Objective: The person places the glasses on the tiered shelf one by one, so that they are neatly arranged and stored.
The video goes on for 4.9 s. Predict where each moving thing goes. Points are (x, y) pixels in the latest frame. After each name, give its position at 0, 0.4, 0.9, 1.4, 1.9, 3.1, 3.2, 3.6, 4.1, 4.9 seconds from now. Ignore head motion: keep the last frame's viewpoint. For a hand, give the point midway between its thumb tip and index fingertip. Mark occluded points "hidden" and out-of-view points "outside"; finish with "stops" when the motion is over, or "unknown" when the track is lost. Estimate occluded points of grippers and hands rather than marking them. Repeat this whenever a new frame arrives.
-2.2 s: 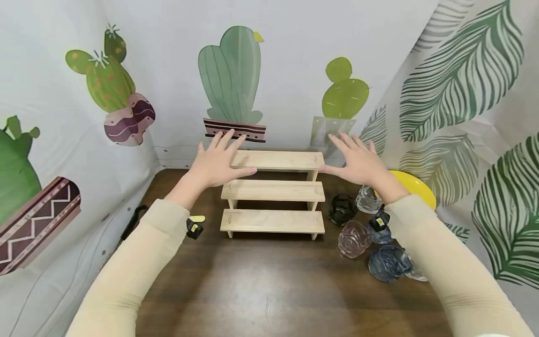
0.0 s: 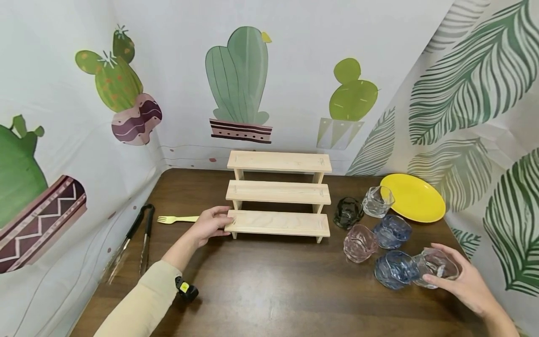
clear glass: (435, 268) (435, 267) (435, 267) (444, 256) (449, 228) (343, 158) (333, 156) (298, 150) (268, 149) (259, 150)
right hand: (431, 259) (433, 261) (433, 264) (445, 251) (452, 222) (342, 152) (332, 150) (297, 145) (265, 144) (255, 143)

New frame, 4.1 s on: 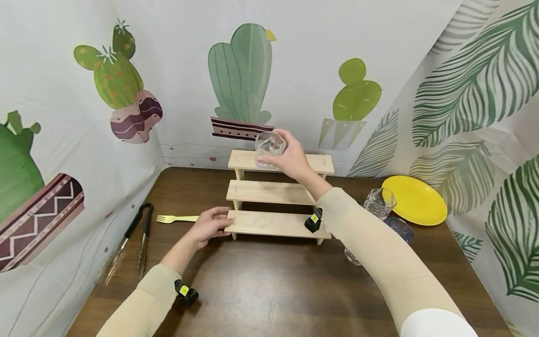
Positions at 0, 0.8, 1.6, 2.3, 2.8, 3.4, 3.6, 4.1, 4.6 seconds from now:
right hand: (267, 144) (257, 142) (274, 138) (337, 151) (389, 182) (404, 223) (402, 228) (400, 232) (399, 232)

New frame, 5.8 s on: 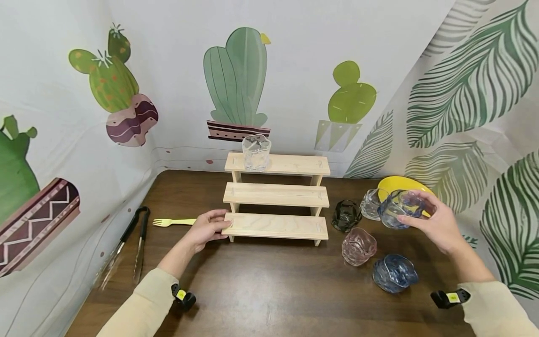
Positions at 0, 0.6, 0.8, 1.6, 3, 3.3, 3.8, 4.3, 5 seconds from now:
blue glass: (400, 209) (380, 184) (367, 174) (321, 154) (302, 155) stops
right hand: (406, 206) (385, 177) (371, 168) (322, 147) (306, 146) (317, 144) (349, 152) (383, 187) (400, 249)

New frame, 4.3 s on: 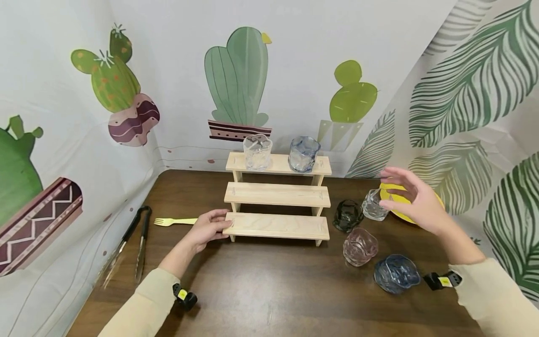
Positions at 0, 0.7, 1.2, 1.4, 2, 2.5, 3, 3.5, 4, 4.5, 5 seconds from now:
blue glass: (397, 273) (397, 273) (397, 273) (397, 274) (397, 274) (401, 266) (407, 247) (385, 220) (344, 207) (303, 198) (276, 191)
right hand: (385, 187) (402, 250) (400, 265) (399, 268) (398, 271) (402, 261) (408, 242) (385, 215) (341, 200) (300, 193) (272, 184)

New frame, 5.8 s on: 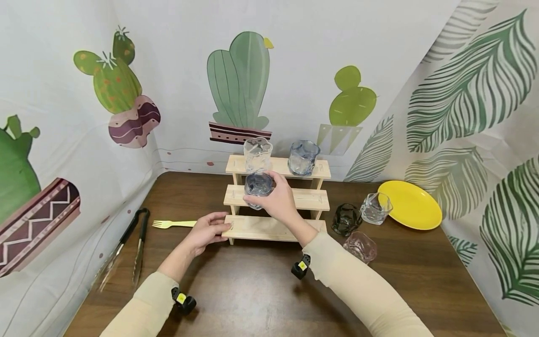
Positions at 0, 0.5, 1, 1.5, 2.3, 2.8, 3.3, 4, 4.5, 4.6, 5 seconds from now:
right hand: (255, 184) (254, 184) (260, 182) (297, 184) (381, 192) (384, 202) (383, 205) (382, 206) (382, 207) (383, 207) (390, 203)

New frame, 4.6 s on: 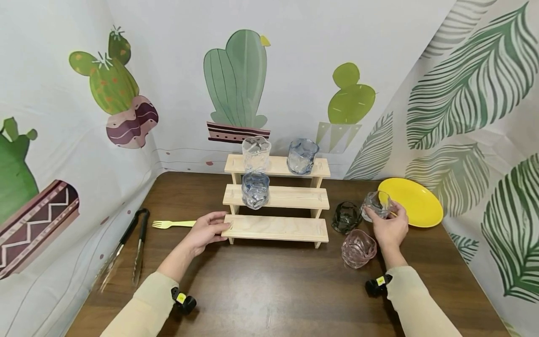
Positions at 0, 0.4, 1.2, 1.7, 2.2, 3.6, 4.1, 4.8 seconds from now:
clear glass: (376, 206) (383, 202) (366, 189) (333, 187) (309, 192) (302, 192) stops
right hand: (383, 205) (390, 201) (371, 186) (338, 186) (313, 192) (309, 187) (342, 190) (364, 232)

